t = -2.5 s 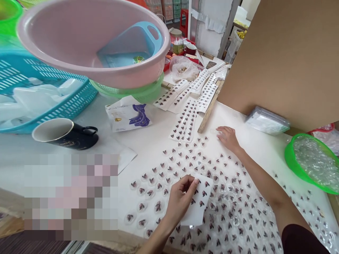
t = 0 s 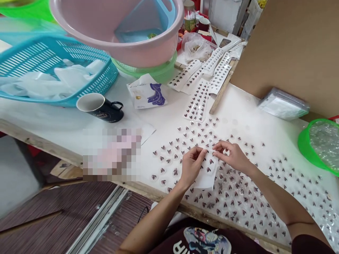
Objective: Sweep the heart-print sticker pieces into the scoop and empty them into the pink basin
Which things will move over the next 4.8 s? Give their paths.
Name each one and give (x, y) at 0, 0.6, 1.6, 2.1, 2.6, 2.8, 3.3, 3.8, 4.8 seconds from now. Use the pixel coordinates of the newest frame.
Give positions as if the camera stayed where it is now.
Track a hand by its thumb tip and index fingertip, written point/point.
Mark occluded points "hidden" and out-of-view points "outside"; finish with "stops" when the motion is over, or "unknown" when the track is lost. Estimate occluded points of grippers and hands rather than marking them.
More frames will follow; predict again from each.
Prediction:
right hand: (212, 153)/(213, 152) (213, 151)/(215, 151) (221, 138)/(225, 127) (235, 129)/(240, 123) (235, 130)/(238, 122) (238, 122)/(240, 120) (235, 121)/(235, 121) (212, 148)/(215, 147) (208, 144)/(213, 134)

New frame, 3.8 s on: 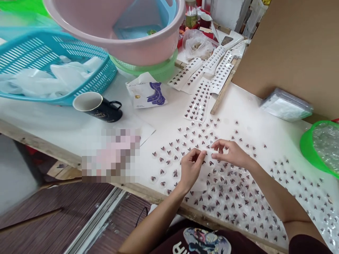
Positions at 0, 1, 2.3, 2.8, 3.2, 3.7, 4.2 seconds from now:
right hand: (213, 149)/(215, 148) (209, 146)/(214, 135) (245, 126)/(250, 116) (249, 129)/(254, 123) (260, 128)/(263, 126) (255, 139)/(260, 129) (256, 136)/(257, 138)

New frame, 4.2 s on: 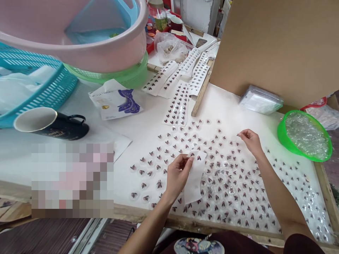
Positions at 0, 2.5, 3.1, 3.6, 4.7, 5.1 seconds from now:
white sticker backing strip: (194, 176) (185, 171) (196, 168) (196, 171) (197, 174) (210, 176)
left hand: (192, 158)/(191, 164) (183, 151)/(177, 154) (189, 153)/(185, 156) (190, 154)/(187, 157) (193, 155)/(189, 158) (211, 160)/(208, 162)
right hand: (239, 133)/(241, 135) (300, 128)/(303, 123) (304, 127)/(305, 124) (308, 127)/(317, 123) (251, 129)/(249, 127) (213, 162)/(215, 154)

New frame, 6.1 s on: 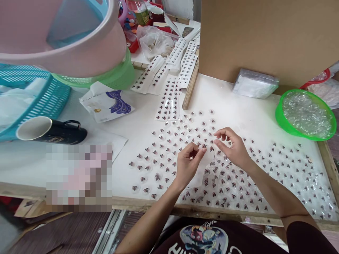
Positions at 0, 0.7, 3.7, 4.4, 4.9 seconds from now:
light blue plastic scoop: (75, 23) (75, 23) (75, 23) outside outside
left hand: (205, 148)/(198, 158) (205, 150)/(199, 158) outside unknown
right hand: (214, 142)/(214, 141) (235, 123)/(243, 115) unknown

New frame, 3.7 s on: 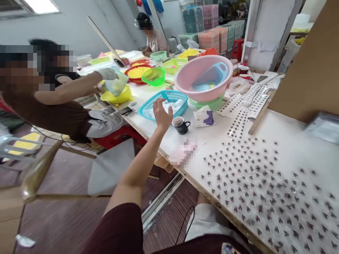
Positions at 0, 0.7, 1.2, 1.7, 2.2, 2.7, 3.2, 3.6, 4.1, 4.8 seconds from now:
light blue plastic scoop: (210, 77) (211, 54) (211, 29) (292, 115) (329, 129) (288, 139) (282, 154) (288, 160) (293, 159) (282, 156)
batch of heart-print sticker pieces: (225, 159) (225, 159) (225, 159) (225, 159) (225, 159) (230, 154) (255, 164) (268, 166) (269, 164) (261, 159)

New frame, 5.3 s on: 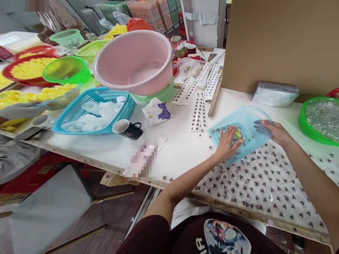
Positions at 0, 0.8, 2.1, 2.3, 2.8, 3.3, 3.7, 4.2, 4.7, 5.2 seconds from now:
light blue plastic scoop: (239, 134) (239, 135) (145, 44) (122, 22) outside (274, 92) (275, 110) (254, 124) (264, 126) (260, 130)
batch of heart-print sticker pieces: (228, 138) (230, 139) (162, 64) (149, 50) (138, 75) stops
batch of heart-print sticker pieces: (217, 182) (217, 182) (217, 182) (217, 182) (217, 182) (220, 174) (228, 164) (234, 161) (236, 166) (235, 166)
left hand: (240, 140)/(236, 126) (229, 136)/(225, 127) (173, 131)/(177, 133) (174, 132)/(179, 134) (183, 141)/(183, 135) (202, 188)/(201, 157) (217, 155)/(207, 131) (251, 145)/(239, 124) (216, 148)/(214, 130) (226, 189)/(223, 156)

